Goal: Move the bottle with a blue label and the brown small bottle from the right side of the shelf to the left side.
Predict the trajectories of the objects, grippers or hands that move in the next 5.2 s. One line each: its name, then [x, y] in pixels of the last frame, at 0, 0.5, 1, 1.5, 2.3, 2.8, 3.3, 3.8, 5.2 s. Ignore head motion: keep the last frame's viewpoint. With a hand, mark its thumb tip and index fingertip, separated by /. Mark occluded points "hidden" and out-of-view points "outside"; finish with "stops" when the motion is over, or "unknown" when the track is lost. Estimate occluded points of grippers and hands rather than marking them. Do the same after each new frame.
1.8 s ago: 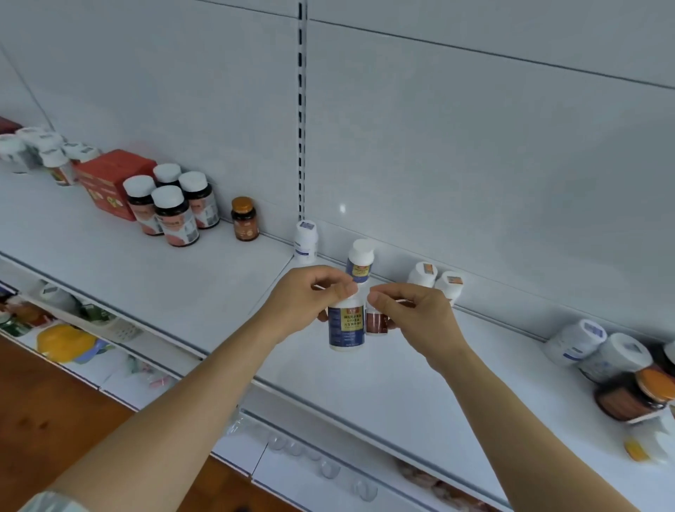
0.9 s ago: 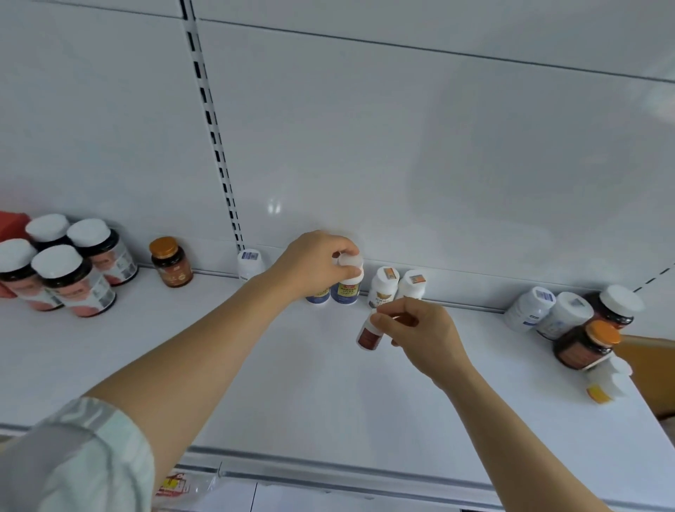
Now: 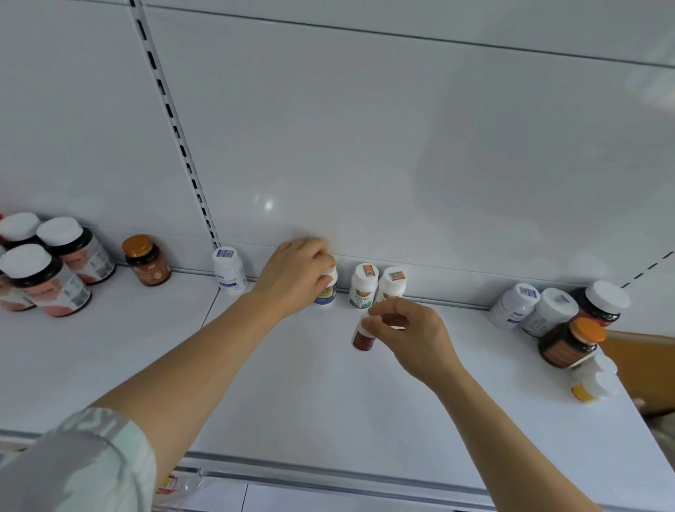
small brown bottle with white cap: [364, 335] [315, 326] [29, 424] outside outside outside outside outside outside
left hand: [321, 280]/[321, 271] [286, 288]/[283, 277] [68, 358]/[71, 335] outside outside outside outside outside outside
right hand: [368, 319]/[369, 315] [318, 300]/[327, 299] [102, 357]/[95, 362] outside outside outside outside outside outside

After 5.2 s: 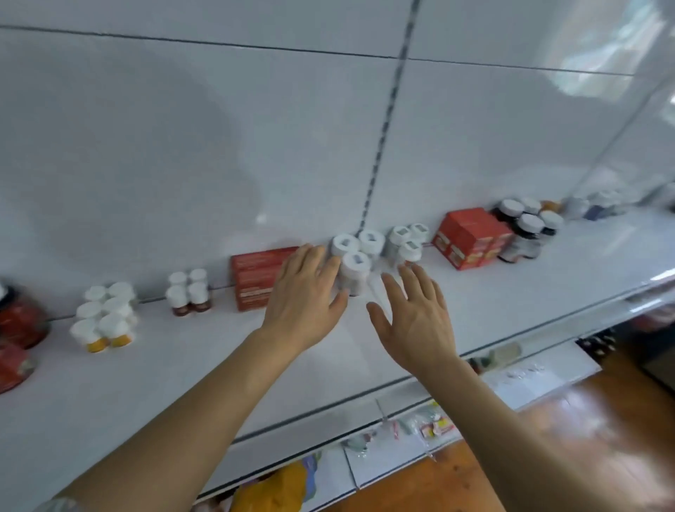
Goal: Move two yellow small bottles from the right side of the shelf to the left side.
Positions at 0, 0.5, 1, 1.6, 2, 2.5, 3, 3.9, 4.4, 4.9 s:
left hand: [342, 290]/[333, 260] [592, 309]/[565, 277] outside outside outside outside outside outside outside outside
right hand: [374, 303]/[391, 281] [634, 328]/[654, 302] outside outside outside outside outside outside outside outside

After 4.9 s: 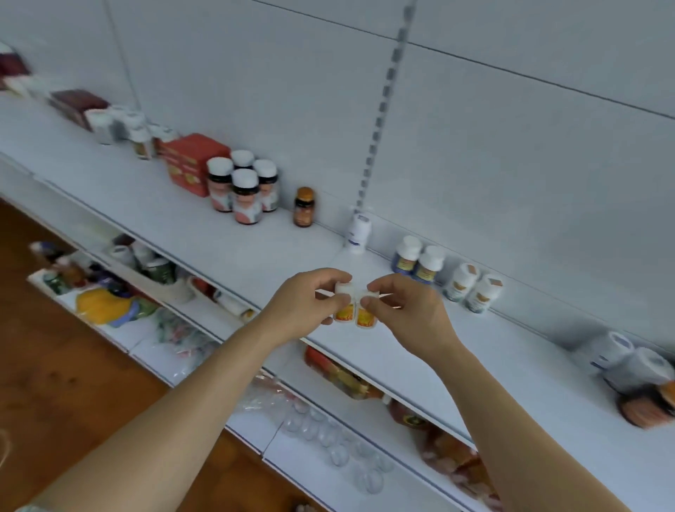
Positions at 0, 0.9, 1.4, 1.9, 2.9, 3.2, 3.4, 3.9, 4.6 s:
small white bottle with yellow label: [344, 305] [17, 173] outside outside outside [3, 87] [3, 87] outside outside
small white bottle with yellow label: [366, 310] [46, 166] outside outside [1, 87] stops
left hand: [346, 297]/[352, 278] [12, 168]/[7, 152] outside outside outside/[3, 80] [0, 90]/[5, 82] [1, 89]/[7, 84] outside outside/[10, 70]
right hand: [366, 297]/[368, 290] [49, 166]/[43, 154] outside outside [6, 94]/[9, 87] [9, 97]/[15, 86] [11, 99]/[17, 89] [3, 92]/[14, 87] outside/[13, 96]

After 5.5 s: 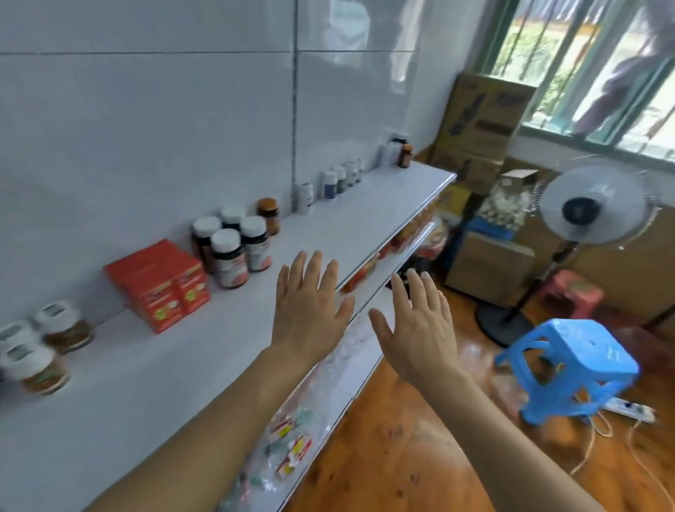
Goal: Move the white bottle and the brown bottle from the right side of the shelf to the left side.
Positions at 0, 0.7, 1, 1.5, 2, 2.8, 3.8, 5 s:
white bottle with blue stripe and barcode cap: [384, 155] [384, 155] [384, 155] [384, 155] [384, 155] [393, 158] [403, 154] [408, 187]
brown bottle with orange cap: [405, 156] [405, 156] [405, 156] [405, 156] [405, 156] [409, 157] [410, 150] [409, 177]
left hand: [351, 292]/[333, 257] [459, 196]/[439, 182] [445, 177]/[431, 165] [420, 155]/[408, 146] [395, 154]/[388, 145] [395, 151]/[393, 147] [402, 141]/[399, 139] [406, 172]/[399, 171]
right hand: [376, 304]/[399, 272] [476, 208]/[485, 193] [468, 185]/[473, 171] [443, 154]/[443, 142] [420, 147]/[412, 143] [412, 148]/[408, 145] [409, 135]/[405, 135] [409, 160]/[403, 160]

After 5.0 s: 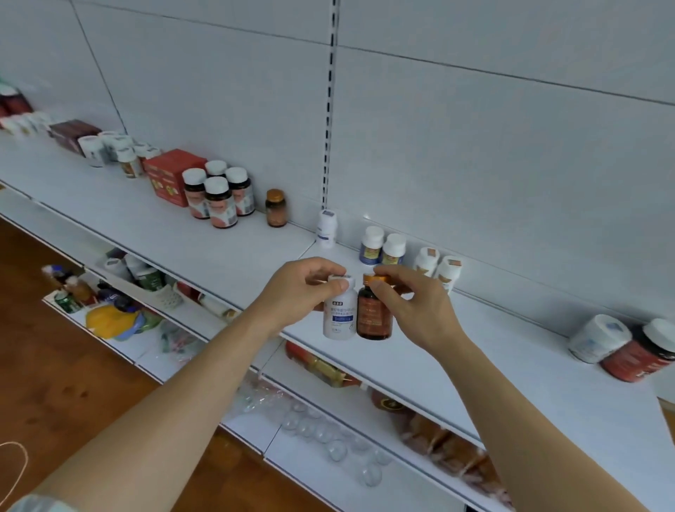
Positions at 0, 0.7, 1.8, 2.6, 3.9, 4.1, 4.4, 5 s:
white bottle with blue stripe and barcode cap: [340, 309] [310, 252] [344, 237] stops
brown bottle with orange cap: [374, 309] [335, 260] [349, 271] [355, 254] [290, 216] stops
left hand: [344, 281]/[346, 273] [313, 229]/[315, 222] [340, 229]/[346, 221] [336, 222]/[343, 213] [258, 186]/[268, 177] [256, 186]/[267, 176] [256, 188]/[267, 178] [296, 210]/[309, 198]
right hand: [376, 278]/[374, 270] [338, 241]/[336, 235] [354, 258]/[355, 251] [367, 242]/[366, 224] [291, 204]/[294, 202] [291, 211]/[290, 205] [293, 214]/[294, 204] [317, 228]/[334, 216]

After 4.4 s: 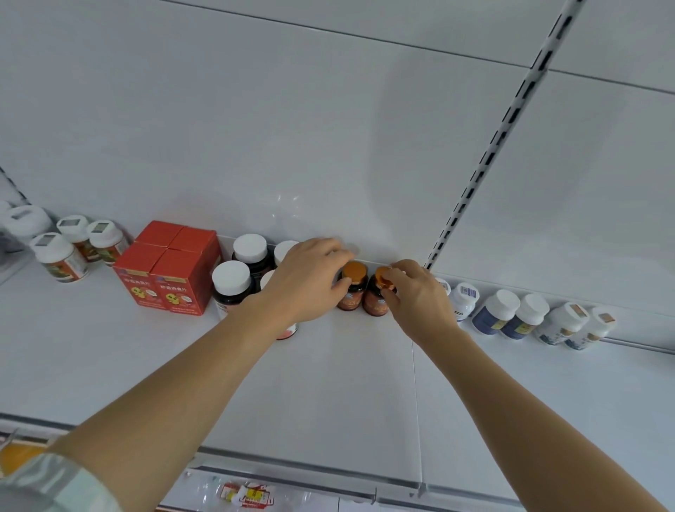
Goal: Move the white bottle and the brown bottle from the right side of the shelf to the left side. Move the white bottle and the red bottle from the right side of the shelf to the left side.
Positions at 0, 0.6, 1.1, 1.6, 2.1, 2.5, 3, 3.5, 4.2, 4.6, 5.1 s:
wide white bottle with grey print: outside outside outside outside outside outside outside outside outside outside [87, 443]
red Fe bottle with white cap: outside outside outside outside outside outside outside outside outside [441, 488] [155, 410]
left hand: [346, 278]/[350, 256] [448, 314]/[445, 286] outside outside outside outside outside outside outside [394, 511]/[360, 467] [67, 427]/[54, 398]
right hand: [389, 294]/[385, 280] [473, 328]/[484, 303] outside outside outside outside outside outside outside [445, 479]/[430, 431] [109, 395]/[109, 354]

